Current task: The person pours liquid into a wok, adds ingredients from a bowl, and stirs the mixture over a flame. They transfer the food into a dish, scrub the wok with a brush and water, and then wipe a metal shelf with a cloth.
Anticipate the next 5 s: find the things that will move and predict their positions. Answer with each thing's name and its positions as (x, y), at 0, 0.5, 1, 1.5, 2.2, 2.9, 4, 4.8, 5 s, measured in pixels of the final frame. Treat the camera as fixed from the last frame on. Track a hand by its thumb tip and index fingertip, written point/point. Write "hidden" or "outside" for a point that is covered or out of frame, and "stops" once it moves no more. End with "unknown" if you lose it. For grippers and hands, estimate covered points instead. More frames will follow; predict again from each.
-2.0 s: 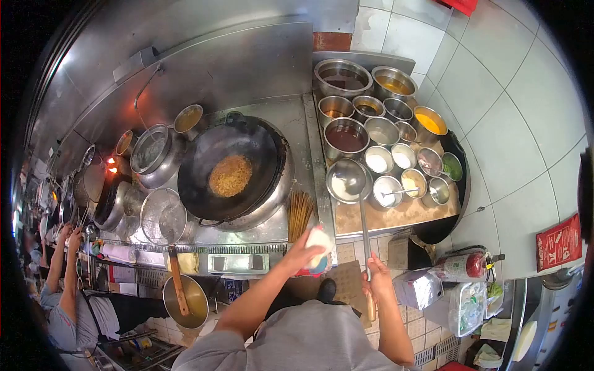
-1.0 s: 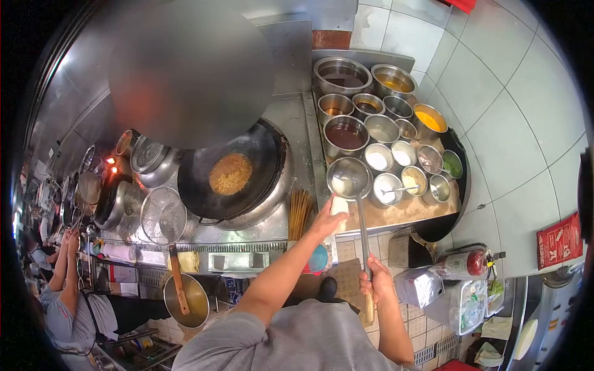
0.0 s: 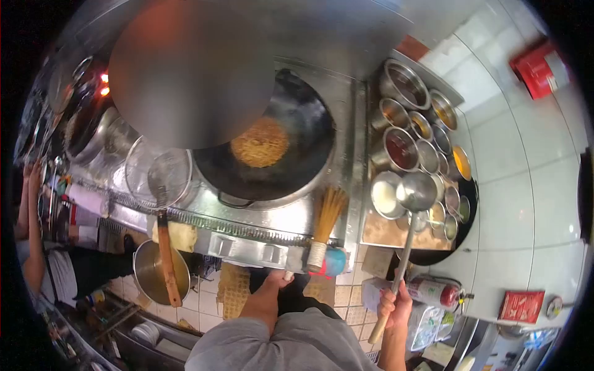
long steel ladle with wooden handle: (408, 243) (399, 217) (322, 149) (320, 97) (320, 91) (273, 171) (297, 159) (290, 159) (279, 177)
left hand: (285, 262)/(290, 263) (293, 266)/(294, 271) (283, 286)/(280, 277) (281, 286)/(280, 275) (282, 287)/(280, 277) (283, 284)/(280, 274) (282, 283)/(281, 274) (282, 280)/(282, 265) (280, 282)/(283, 264)
right hand: (405, 283)/(399, 277) (398, 280)/(387, 262) (332, 231)/(328, 215) (330, 211)/(333, 185) (329, 201)/(334, 176) (291, 221)/(292, 199) (309, 205)/(315, 183) (301, 206)/(306, 182) (297, 230)/(300, 205)

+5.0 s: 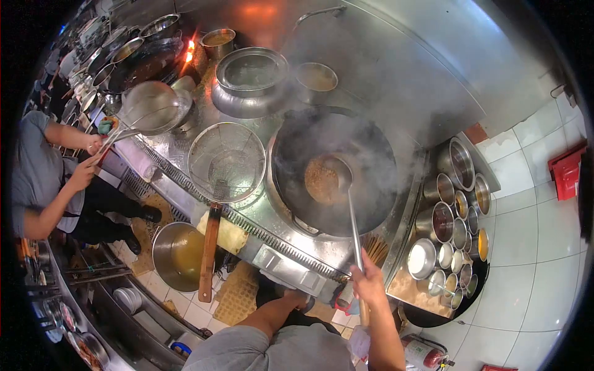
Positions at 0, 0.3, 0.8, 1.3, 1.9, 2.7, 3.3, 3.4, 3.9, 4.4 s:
long steel ladle with wooden handle: (355, 221) (357, 211) (360, 225) (371, 218) (361, 208) (366, 230) (363, 211) (369, 213) hidden hidden
white cloth: hidden hidden (261, 295) (296, 272) (298, 274) (297, 274) (292, 275) stops
left hand: (301, 306)/(307, 290) (301, 306)/(304, 293) (270, 308)/(265, 289) (299, 284)/(300, 262) (297, 286)/(297, 256) (299, 292)/(295, 262) (267, 351)/(242, 346) (255, 362)/(232, 361) unknown
right hand: (356, 270)/(363, 249) (352, 258)/(360, 242) (357, 278)/(363, 259) (362, 262)/(373, 245) (349, 246)/(361, 232) (360, 272)/(371, 255) (377, 246)/(377, 227) (378, 247)/(379, 230) unknown

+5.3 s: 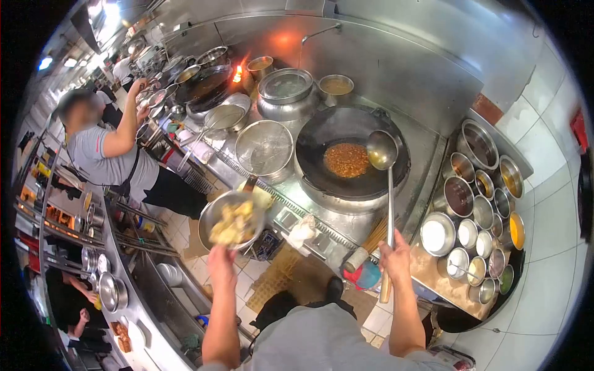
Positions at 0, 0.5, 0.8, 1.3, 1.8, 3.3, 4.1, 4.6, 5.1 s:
long steel ladle with wooden handle: (391, 197) (370, 202) (370, 206) (366, 192) (357, 188) (345, 152) (382, 204) (334, 203) (333, 192)
white cloth: (303, 231) (303, 231) (303, 231) (303, 231) (303, 231) (303, 231) (297, 225) (314, 189) (309, 203)
small steel bowl: (232, 222) (332, 141) (342, 135) (332, 115) (327, 123) (157, 356) hidden hidden hidden
left hand: (223, 245)/(225, 246) (323, 147)/(321, 143) (330, 144)/(332, 138) (314, 121)/(312, 119) (319, 134)/(319, 131) (162, 346)/(169, 348) (298, 216)/(300, 213) (317, 173)/(318, 179) (310, 196)/(311, 195)
right hand: (381, 244)/(386, 228) (350, 253)/(364, 237) (344, 254)/(360, 241) (341, 243)/(360, 229) (342, 232)/(358, 218) (344, 206)/(354, 193) (362, 255)/(377, 239) (318, 257)/(336, 241) (324, 242)/(339, 223)

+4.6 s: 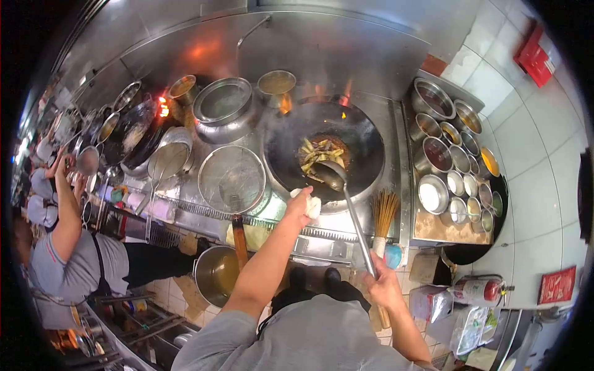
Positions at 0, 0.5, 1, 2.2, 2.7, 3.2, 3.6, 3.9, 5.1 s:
long steel ladle with wooden handle: (354, 215) (345, 203) (352, 210) (363, 229) (359, 213) (345, 187) (361, 212) (360, 191) (358, 187)
white cloth: (309, 203) (312, 220) (316, 213) (322, 224) (321, 226) (316, 249) (322, 216) (317, 245) (315, 248)
black wok: (324, 152) (326, 159) (325, 159) (326, 162) (325, 160) (325, 170) (327, 155) (325, 167) (326, 168)
left hand: (310, 187)/(312, 193) (316, 214)/(315, 212) (319, 205)/(319, 206) (325, 212)/(324, 213) (323, 221)/(323, 220) (321, 234)/(318, 230) (326, 209)/(325, 209) (322, 234)/(319, 229) (321, 239)/(317, 233)
right hand: (366, 273)/(373, 250) (359, 254)/(363, 231) (376, 263)/(377, 237) (393, 287)/(391, 259) (384, 274)/(386, 248) (364, 251)/(366, 223) (385, 265)/(385, 237) (375, 255)/(380, 228) (374, 252)/(379, 225)

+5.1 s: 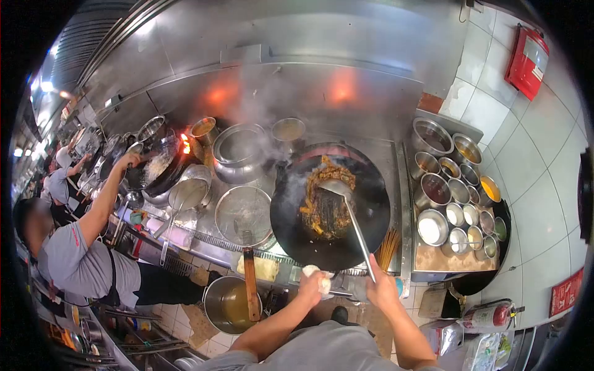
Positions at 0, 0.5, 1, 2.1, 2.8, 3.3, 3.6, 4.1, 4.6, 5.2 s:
long steel ladle with wooden handle: (354, 221) (382, 227) (330, 239) (357, 257) (322, 368) outside outside outside outside outside
white cloth: (318, 279) (311, 262) (307, 269) (319, 277) outside outside outside stops
black wok: (329, 208) (329, 199) (333, 214) (334, 210) (297, 368) outside outside outside stops
left hand: (323, 269)/(320, 264) (317, 259)/(304, 252) (314, 264)/(312, 263) (324, 269)/(323, 269) outside outside outside outside stops
right hand: (369, 279)/(373, 254) (383, 259)/(386, 249) (345, 256)/(340, 261) (370, 285)/(369, 277) (401, 352)/(389, 359) outside outside outside outside outside

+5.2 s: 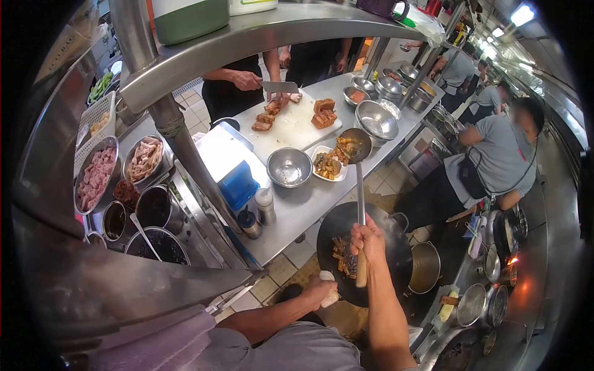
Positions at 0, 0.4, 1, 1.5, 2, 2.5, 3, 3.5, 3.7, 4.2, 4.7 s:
long steel ladle with wooden handle: (360, 190) (349, 192) (382, 222) (400, 294) (369, 334) (410, 330) (365, 323) (404, 325) (388, 314) (369, 298) (357, 203)
white cloth: (329, 288) (328, 289) (326, 290) (336, 306) (329, 327) (333, 322) (333, 313) (332, 318) (339, 314) (329, 297) (328, 285)
black wok: (363, 254) (362, 255) (364, 255) (378, 282) (370, 306) (379, 293) (367, 293) (376, 294) (378, 290) (364, 281) (360, 264)
left hand: (336, 286)/(333, 285) (336, 287)/(333, 285) (334, 290)/(333, 286) (344, 306)/(341, 301) (337, 324)/(337, 322) (341, 321)/(340, 314) (341, 311)/(339, 308) (340, 317)/(339, 313) (346, 313)/(344, 310) (336, 296)/(333, 295) (334, 283)/(330, 281)
right hand: (356, 226)/(359, 211) (350, 235)/(359, 214) (385, 263)/(383, 249) (399, 321)/(399, 310) (375, 353)/(373, 350) (405, 353)/(405, 343) (376, 349)/(371, 344) (401, 344)/(398, 336) (385, 338)/(383, 329) (384, 332)/(376, 324) (360, 235)/(363, 220)

